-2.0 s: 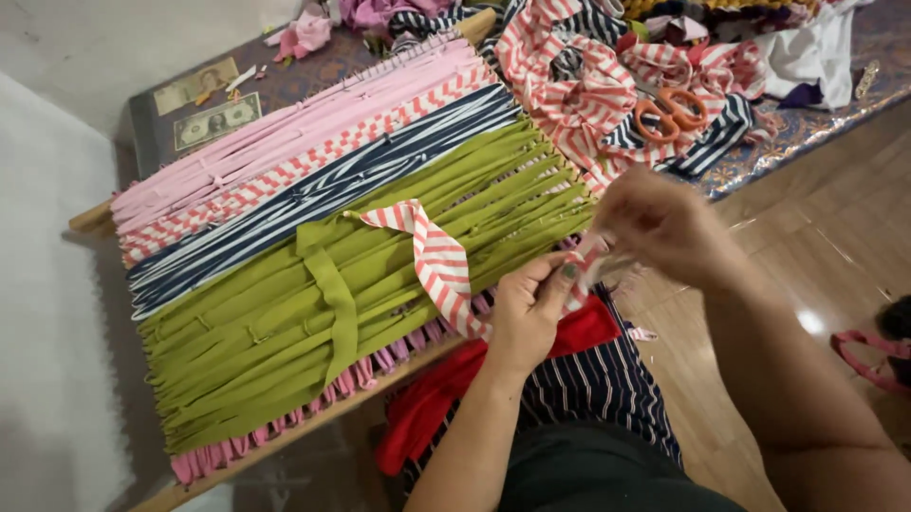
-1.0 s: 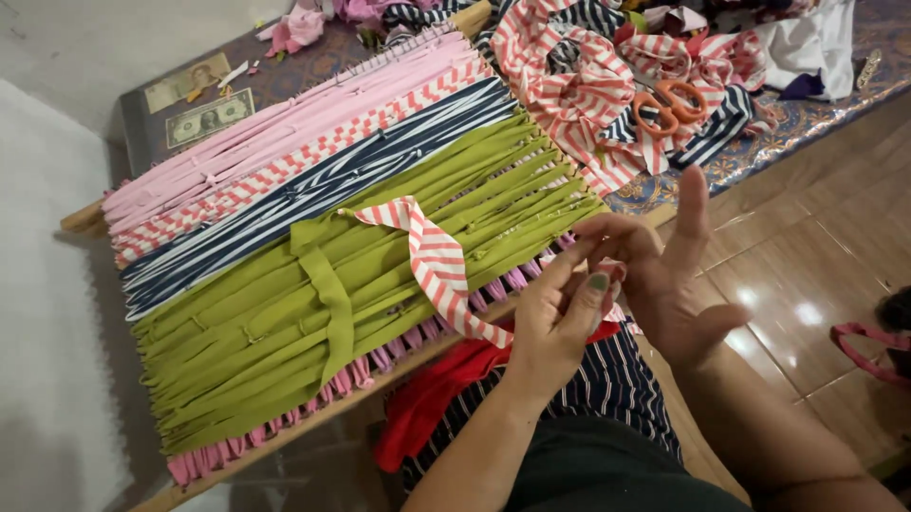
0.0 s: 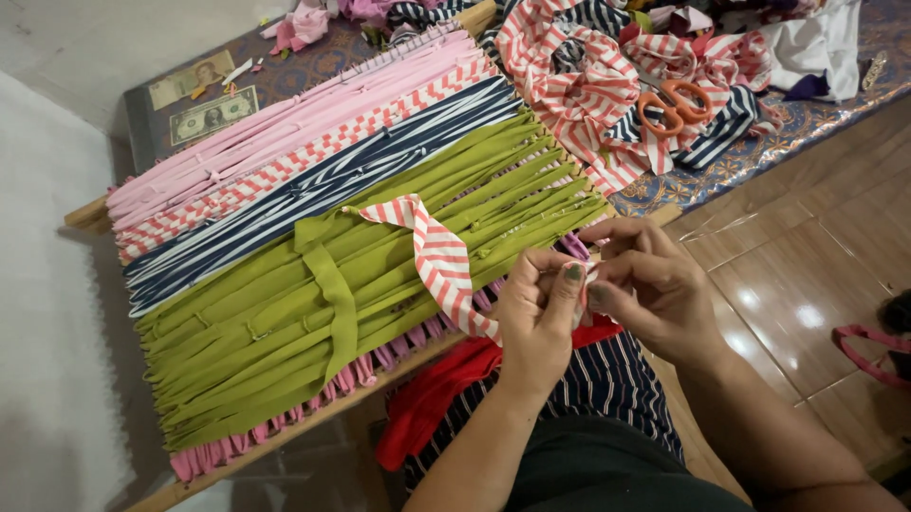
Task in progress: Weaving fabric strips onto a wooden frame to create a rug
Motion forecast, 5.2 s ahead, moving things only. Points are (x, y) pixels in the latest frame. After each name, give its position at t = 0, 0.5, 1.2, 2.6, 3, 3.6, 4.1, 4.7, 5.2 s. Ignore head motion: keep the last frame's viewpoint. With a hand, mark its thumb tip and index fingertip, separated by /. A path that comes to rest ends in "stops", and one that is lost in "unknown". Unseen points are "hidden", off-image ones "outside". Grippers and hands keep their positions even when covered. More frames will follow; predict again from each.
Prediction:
left hand: (577, 269)/(580, 267) (588, 277)/(587, 275) (570, 287)/(563, 283) (605, 317)/(601, 297) (581, 296)/(572, 293) (593, 291)/(586, 276) (571, 281)/(577, 280) (573, 283)/(583, 288) (580, 289)/(584, 285)
right hand: (586, 288)/(587, 286) (601, 264)/(591, 256) (607, 305)/(595, 296) (605, 305)/(601, 303) (599, 303)/(600, 294) (596, 280)/(580, 267) (592, 283)/(593, 280) (591, 281)/(590, 274) (580, 287)/(588, 283)

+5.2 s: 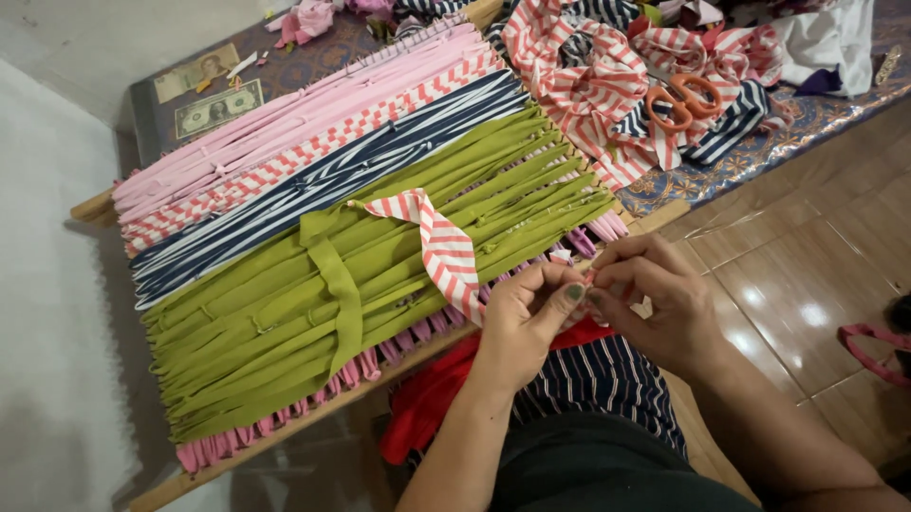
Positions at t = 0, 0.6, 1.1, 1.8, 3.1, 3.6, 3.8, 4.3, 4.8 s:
left hand: (588, 289)/(592, 285) (581, 287)/(586, 282) (597, 288)/(593, 287) (581, 285)/(578, 279) (562, 268)/(565, 291) (553, 262)/(560, 285) (571, 269)/(572, 286) (575, 287)/(574, 273) (536, 280)/(520, 269)
right hand: (588, 287)/(596, 283) (590, 299)/(597, 291) (606, 290)/(600, 300) (619, 308)/(609, 305) (579, 299)/(579, 306) (571, 320)/(571, 320) (583, 308)/(573, 271) (590, 287)/(578, 290) (681, 103)/(701, 100)

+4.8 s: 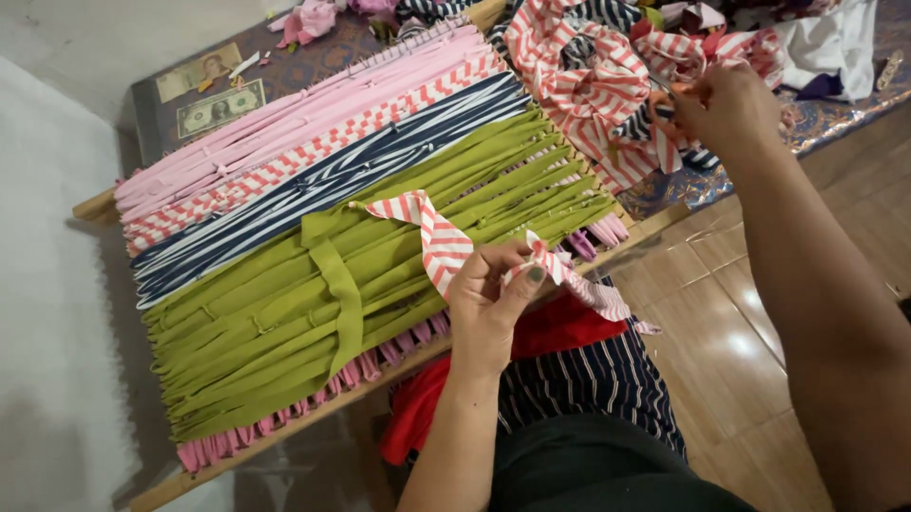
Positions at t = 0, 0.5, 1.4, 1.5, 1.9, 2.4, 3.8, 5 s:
orange-handled scissors: (678, 95) (678, 112) (619, 322) (615, 319) (616, 314) (632, 290) (620, 309) (677, 91)
left hand: (537, 276)/(521, 265) (515, 265)/(508, 251) (539, 267)/(531, 249) (551, 271)/(542, 256) (560, 274)/(551, 260) (537, 273)/(543, 262) (549, 278)/(531, 273) (577, 303)/(575, 284)
right hand: (684, 97)/(704, 94) (683, 120)/(720, 120) (651, 402)/(639, 359) (644, 397)/(633, 357) (639, 378)/(633, 358) (656, 343)/(626, 325) (630, 364)/(599, 321) (682, 127)/(701, 139)

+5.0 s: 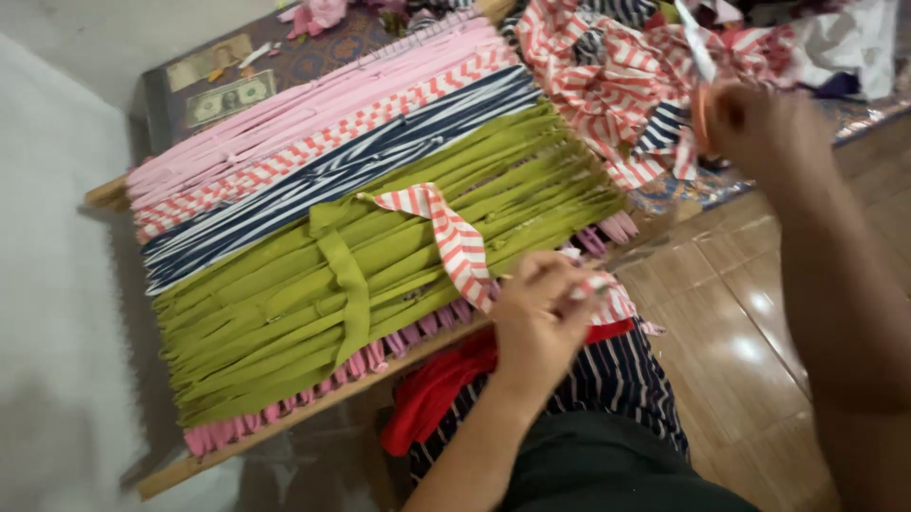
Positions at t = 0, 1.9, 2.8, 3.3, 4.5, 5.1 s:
red-and-white striped fabric strip: (467, 267) (622, 304) (626, 303) (618, 301) (420, 395) (299, 442)
orange-handled scissors: (705, 82) hidden (702, 64) (702, 64) hidden hidden
olive green fabric strip: (349, 270) (353, 387) (451, 285) (438, 282) hidden hidden
left hand: (596, 297)/(595, 278) (598, 331)/(604, 314) (593, 241)/(604, 212) (594, 237)/(620, 213) (384, 460)/(395, 450) (225, 490)/(228, 473)

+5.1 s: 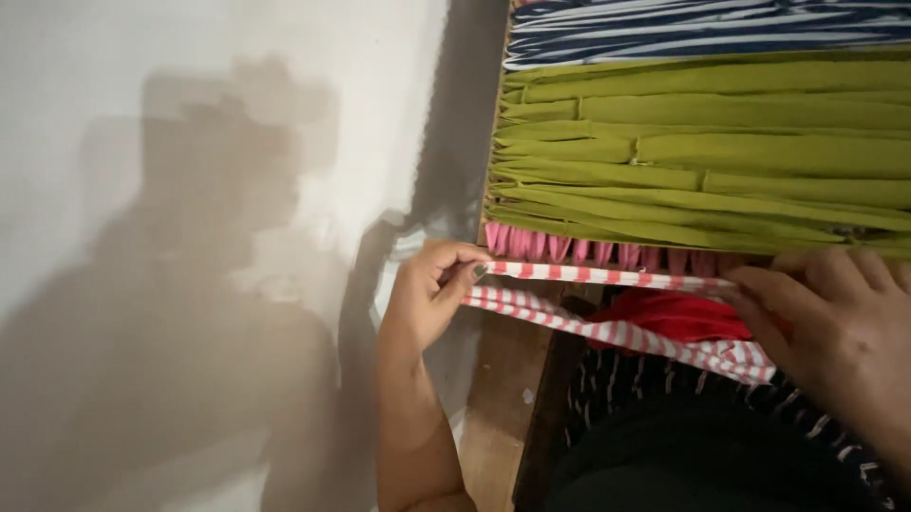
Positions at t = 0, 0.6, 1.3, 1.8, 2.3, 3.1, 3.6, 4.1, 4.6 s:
red-and-white striped fabric strip: (562, 276) (569, 255) (583, 252) (597, 252) (620, 252) (625, 252) (639, 252) (649, 249) (653, 253)
left hand: (475, 273)/(488, 261) (471, 247)/(478, 236) (482, 266)/(488, 253) (517, 268)/(513, 253) (502, 265)/(504, 249) (485, 260)/(485, 245) (480, 258)/(487, 252) (491, 253)/(493, 252) (493, 252)/(489, 251)
right hand: (739, 295)/(749, 273) (749, 281)/(751, 269) (737, 274)/(740, 265) (735, 271)/(740, 259) (862, 323)/(856, 291) outside outside outside outside

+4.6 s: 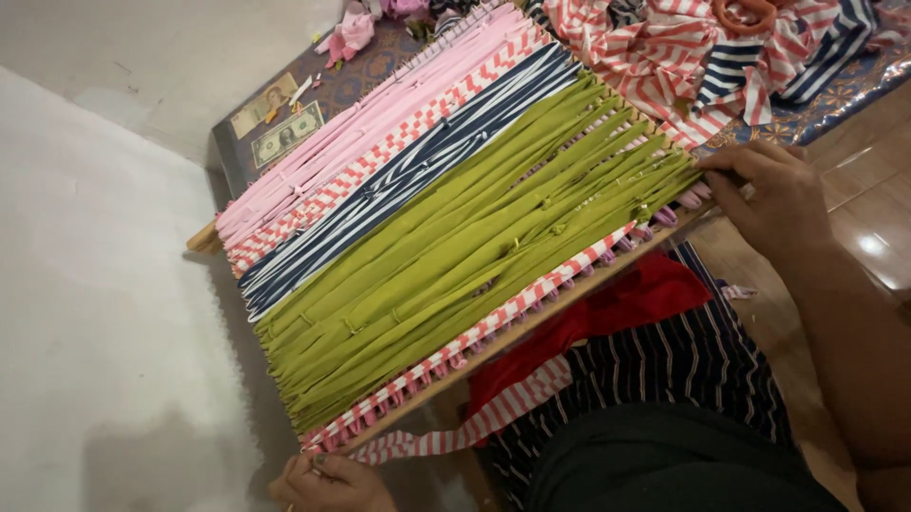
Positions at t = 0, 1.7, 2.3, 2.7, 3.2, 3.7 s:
red-and-white striped fabric strip: (441, 356) (430, 356) (441, 364) (446, 360) (417, 361) (370, 401)
left hand: (317, 458)/(314, 459) (331, 446)/(321, 435) (322, 466)/(318, 457) (322, 459)/(321, 457) (326, 438)/(321, 434) (342, 471)/(324, 462)
right hand: (711, 179)/(706, 164) (756, 163)/(744, 148) (727, 182)/(723, 164) (728, 176)/(723, 161) unknown

